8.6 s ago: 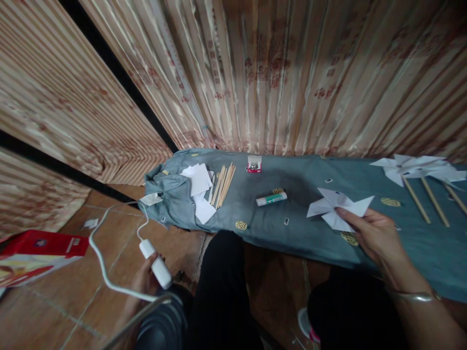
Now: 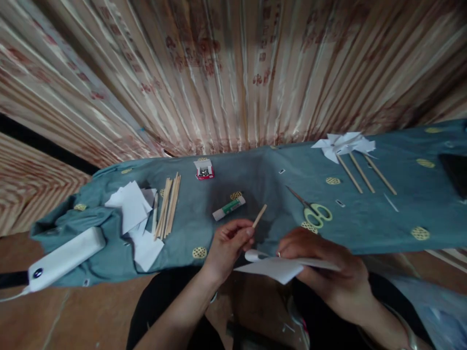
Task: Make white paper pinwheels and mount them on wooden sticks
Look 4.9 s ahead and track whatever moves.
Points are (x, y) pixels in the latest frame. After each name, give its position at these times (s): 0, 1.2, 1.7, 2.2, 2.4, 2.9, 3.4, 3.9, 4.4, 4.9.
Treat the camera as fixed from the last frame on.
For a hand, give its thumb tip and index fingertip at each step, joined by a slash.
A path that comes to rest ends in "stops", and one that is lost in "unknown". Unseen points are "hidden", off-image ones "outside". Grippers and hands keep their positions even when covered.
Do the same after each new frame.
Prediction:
white paper pinwheel: (285, 266) (287, 243) (287, 243) (290, 240) (290, 241) (293, 253) (295, 254) (294, 255) (293, 254) (289, 241)
wooden stick: (256, 221) (284, 231) (285, 231) (285, 235) (285, 236) (285, 241) (285, 240) (285, 241) (285, 241) hidden
left hand: (260, 230)/(255, 229) (281, 243)/(274, 248) (283, 246)/(276, 245) (281, 242)/(275, 253) (280, 243)/(274, 253) (274, 244)/(272, 248) (275, 246)/(273, 248) (275, 244)/(272, 247) (277, 247)/(272, 249) (276, 248)/(272, 242)
right hand: (288, 262)/(281, 262) (305, 238)/(294, 235) (303, 240)/(294, 235) (297, 236)/(296, 233) (296, 236)/(294, 235) (308, 248)/(295, 243) (311, 247)/(297, 243) (310, 249)/(298, 244) (308, 248)/(297, 243) (297, 240)/(294, 237)

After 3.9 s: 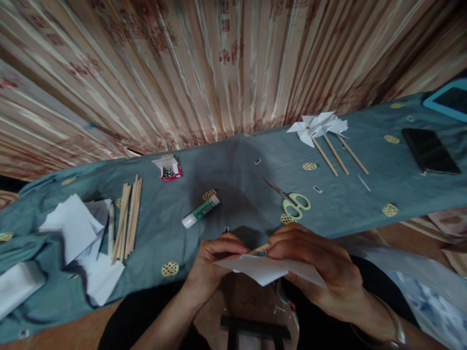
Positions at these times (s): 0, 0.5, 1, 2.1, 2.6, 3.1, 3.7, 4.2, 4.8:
white paper pinwheel: (267, 268) (266, 267) (263, 249) stops
wooden stick: (257, 252) (257, 252) hidden (246, 319) (251, 316) (253, 314) (255, 312) stops
left hand: (247, 255)/(246, 256) (248, 260)/(246, 258) (250, 257)/(246, 251) (262, 282)/(256, 267) (264, 274)/(258, 266) unknown
right hand: (284, 259)/(268, 259) (281, 259)/(268, 258) (271, 248)/(266, 246) (260, 250)/(265, 252) (263, 248)/(266, 246) (263, 244)/(263, 238) (262, 246)/(265, 241) stops

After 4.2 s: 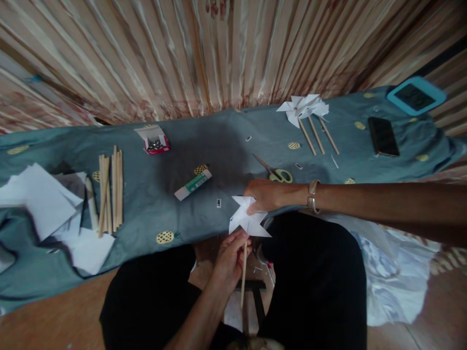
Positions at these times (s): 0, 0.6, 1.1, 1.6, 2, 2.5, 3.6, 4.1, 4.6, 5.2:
white paper pinwheel: (249, 216) (248, 216) (250, 217) (241, 192) (226, 138) (217, 145) (259, 152) (252, 146) (246, 146) (248, 143)
wooden stick: (244, 264) (246, 264) (244, 267) (235, 253) (227, 194) (218, 190) (240, 177) (234, 171) (229, 174) (231, 169)
left hand: (254, 233)/(247, 234) (253, 232)/(247, 233) (253, 235)/(248, 235) (245, 217)/(238, 218) (231, 164)/(225, 164) (222, 165)/(219, 166) (239, 181)/(239, 179) (233, 176)/(233, 173) stops
right hand: (250, 214)/(253, 211) (250, 213)/(253, 212) (251, 217)/(257, 210) (268, 147)/(262, 147) (241, 183)/(241, 191) (218, 194)/(216, 197) (300, 142)/(294, 119) (279, 155)/(265, 150) (273, 178)/(268, 177) (264, 170)/(258, 158)

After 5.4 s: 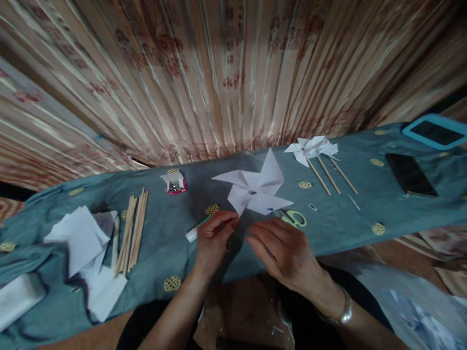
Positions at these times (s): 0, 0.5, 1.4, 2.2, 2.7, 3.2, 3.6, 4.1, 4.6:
white paper pinwheel: (252, 192) (259, 195) (258, 195) (259, 193) (261, 191) (259, 192) (261, 195) (273, 205) (266, 197)
wooden stick: (236, 221) (242, 220) (240, 219) (239, 220) (240, 221) (241, 222) (246, 218) (253, 224) (249, 222)
left hand: (237, 221)/(239, 217) (241, 223)/(243, 220) (240, 222)/(242, 221) (240, 222)/(242, 221) (241, 223)/(243, 223) (242, 224)/(244, 224) (243, 224)/(245, 223) (250, 229)/(252, 228) (247, 226)/(249, 225)
right hand: (253, 239)/(249, 239) (289, 221)/(305, 185) (295, 210)/(288, 205) (286, 213)/(276, 209) (290, 210)/(282, 219) (252, 251)/(250, 258) (312, 226)/(320, 195) (313, 210)/(301, 179) (275, 237)/(253, 230)

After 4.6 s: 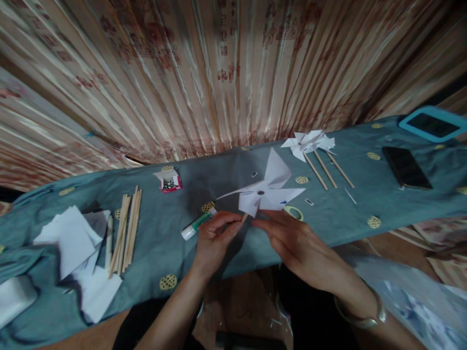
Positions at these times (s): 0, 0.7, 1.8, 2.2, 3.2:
white paper pinwheel: (261, 193) (248, 144) (295, 145) stops
wooden stick: (244, 219) (251, 197) (309, 171) stops
left hand: (242, 223)/(244, 221) (229, 214)/(226, 203) (232, 217)/(230, 207) (231, 218)/(230, 207) (231, 221)/(230, 210)
right hand: (271, 233)/(249, 227) (250, 222)/(251, 229) (310, 181)/(318, 190) (312, 178)/(322, 186) (314, 179)/(321, 183)

